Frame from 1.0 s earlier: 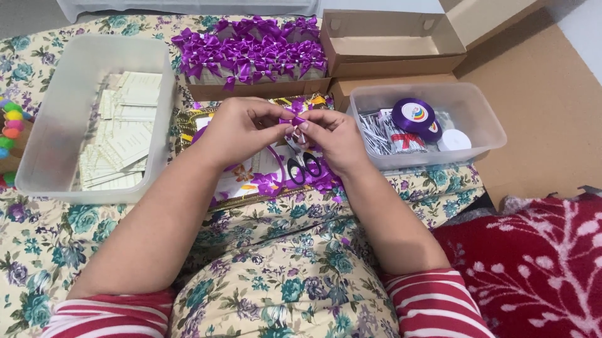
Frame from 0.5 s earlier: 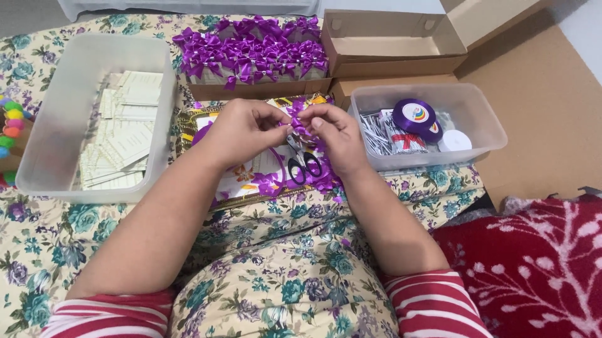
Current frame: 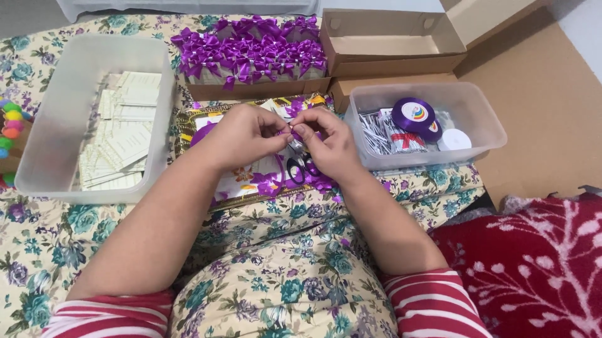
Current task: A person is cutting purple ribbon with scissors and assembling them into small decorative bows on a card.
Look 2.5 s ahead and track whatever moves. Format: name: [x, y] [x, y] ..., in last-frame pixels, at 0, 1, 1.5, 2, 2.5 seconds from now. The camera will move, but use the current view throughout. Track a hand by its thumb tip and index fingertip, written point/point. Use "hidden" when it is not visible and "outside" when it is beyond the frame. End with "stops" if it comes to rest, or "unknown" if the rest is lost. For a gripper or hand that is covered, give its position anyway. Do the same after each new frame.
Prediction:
left hand: [282, 144]/[285, 142] [282, 131]/[282, 131] [281, 134]/[283, 132] [282, 132]/[284, 130] [281, 132]/[283, 126]
right hand: [294, 125]/[293, 124] [295, 139]/[305, 115] [291, 139]/[301, 116] [288, 135]/[293, 128] [290, 138]/[294, 130]

